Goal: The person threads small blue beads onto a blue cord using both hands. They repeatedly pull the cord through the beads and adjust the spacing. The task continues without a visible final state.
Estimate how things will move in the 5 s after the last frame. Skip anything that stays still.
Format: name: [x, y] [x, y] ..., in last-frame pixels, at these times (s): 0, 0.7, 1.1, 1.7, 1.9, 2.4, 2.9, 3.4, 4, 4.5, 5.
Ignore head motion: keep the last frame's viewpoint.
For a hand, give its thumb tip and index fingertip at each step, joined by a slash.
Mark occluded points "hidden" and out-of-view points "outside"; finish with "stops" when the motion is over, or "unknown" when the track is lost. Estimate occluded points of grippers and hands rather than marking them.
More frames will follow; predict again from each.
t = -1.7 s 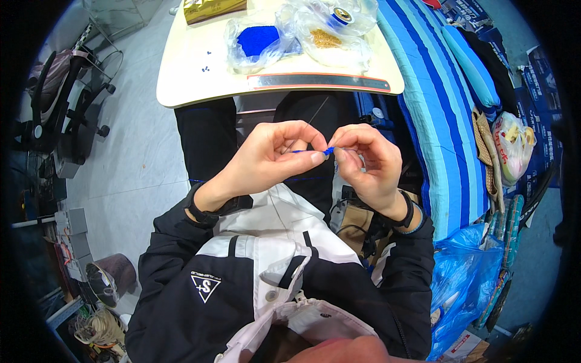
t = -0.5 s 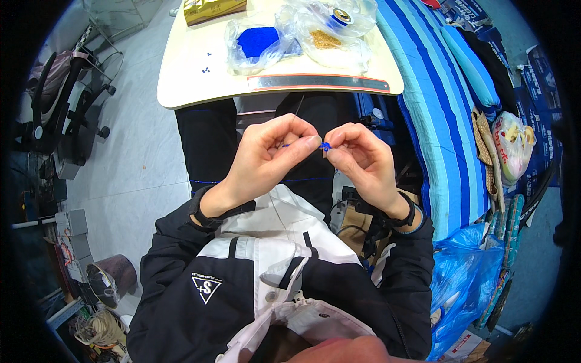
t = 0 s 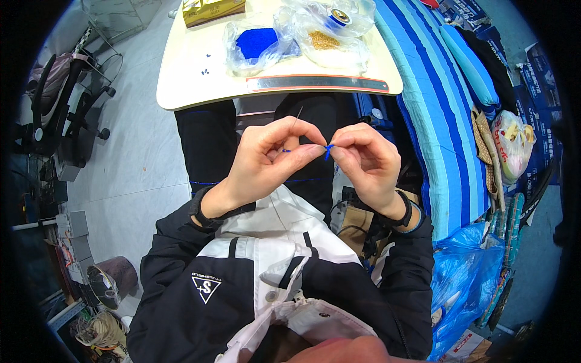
blue beaded cord: [328, 150] [322, 158] [326, 158] [327, 155] [326, 148] [322, 150] [329, 150] [321, 147] [322, 143] [329, 147] [319, 140]
left hand: [313, 151]/[317, 142] [313, 158]/[319, 147] [316, 160]/[318, 151] [315, 163]/[316, 151] [310, 155]/[312, 143] [310, 153]/[311, 141] [312, 158]/[312, 148] [308, 150]/[307, 141] [310, 148]/[307, 140] [315, 151]/[318, 140] [308, 143]/[309, 134]
right hand: [332, 150]/[336, 146] [331, 152]/[328, 143] [332, 146]/[326, 146] [332, 148]/[340, 136] [343, 147]/[356, 133] [334, 150]/[323, 140] [341, 133]/[345, 128] [335, 147]/[329, 139] [333, 141]/[337, 140] [338, 131]/[336, 130] [321, 151]/[320, 139]

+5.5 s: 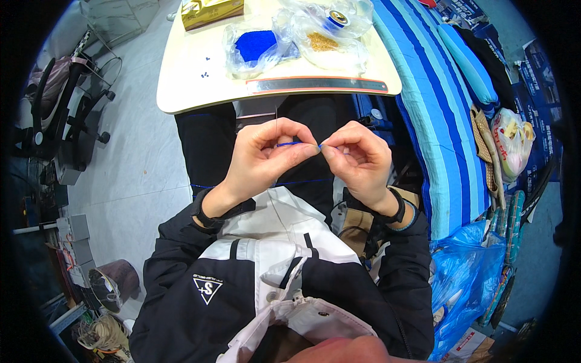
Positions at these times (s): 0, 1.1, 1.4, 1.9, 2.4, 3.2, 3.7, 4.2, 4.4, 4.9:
blue beaded cord: [320, 146] [320, 148] [321, 154] [317, 154] [317, 153] [322, 158] [298, 144] [298, 105] [292, 112] [251, 73]
left hand: [310, 152]/[309, 143] [310, 152]/[307, 143] [309, 160]/[310, 149] [308, 158]/[310, 147] [309, 159]/[309, 148] [310, 156]/[311, 141] [278, 117]/[278, 114] [224, 92]/[229, 101] [203, 79]/[206, 94] [123, 71]/[131, 76]
right hand: [324, 150]/[327, 146] [324, 151]/[326, 144] [327, 153]/[331, 148] [322, 158]/[318, 145] [322, 158]/[326, 150] [331, 156]/[330, 148] [338, 146]/[332, 148] [436, 119]/[428, 127] [428, 115]/[422, 125] [418, 129]/[417, 133]

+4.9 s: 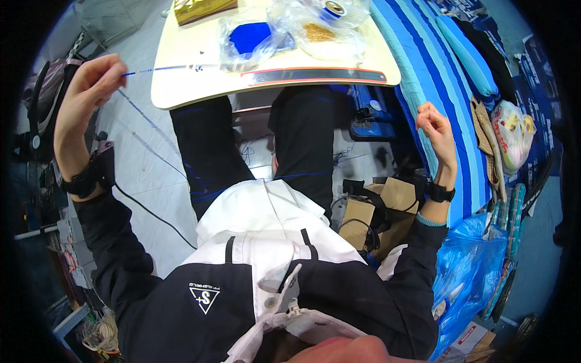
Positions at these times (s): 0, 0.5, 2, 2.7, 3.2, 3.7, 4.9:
blue beaded cord: [245, 65] [227, 42] [297, 188] [305, 169] [224, 146] [51, 164] [280, 182]
right hand: [418, 120]/[417, 124] [426, 134]/[425, 138] [481, 98]/[473, 102] [538, 119]/[532, 109] [471, 124]/[464, 128] [193, 145]/[173, 115] [528, 99]/[520, 85]

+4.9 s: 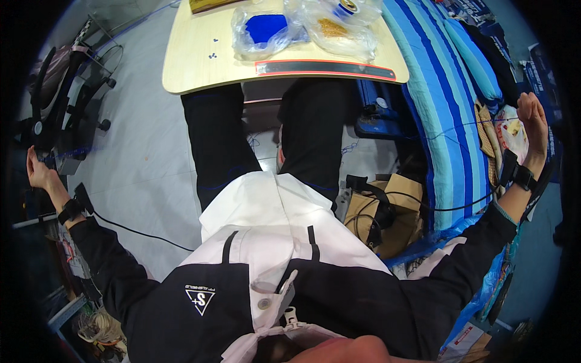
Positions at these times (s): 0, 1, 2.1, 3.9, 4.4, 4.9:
blue beaded cord: [300, 165] [334, 163] [125, 207] [158, 31] [94, 120] [172, 86]
left hand: [31, 151]/[31, 148] [50, 201]/[53, 203] unknown

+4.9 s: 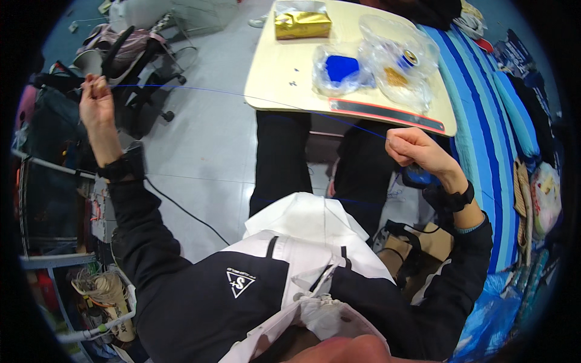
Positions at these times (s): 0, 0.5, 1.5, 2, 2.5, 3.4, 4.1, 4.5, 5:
blue beaded cord: [263, 100] [330, 140] [393, 157] [385, 198] [360, 204] [321, 119] [228, 176] [150, 169] [263, 135]
left hand: [85, 82]/[90, 76] [82, 123]/[86, 119] [382, 145]/[391, 151] [144, 58]/[153, 43] unknown
right hand: [390, 138]/[401, 155] [445, 164]/[452, 178] [409, 154]/[407, 177] [504, 154]/[497, 166] [555, 156]/[548, 142] unknown

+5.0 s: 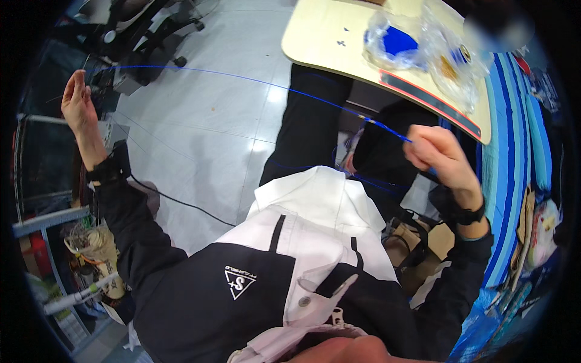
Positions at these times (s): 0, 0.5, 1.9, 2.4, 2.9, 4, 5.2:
blue beaded cord: [309, 96] [398, 76] [162, 92] [245, 92] [321, 154] [433, 80] [402, 207]
right hand: [411, 140]/[418, 160] [530, 193]/[523, 194] [240, 137]/[242, 95] [371, 133]/[376, 155] [382, 160]/[385, 185] [541, 207]/[533, 210] unknown

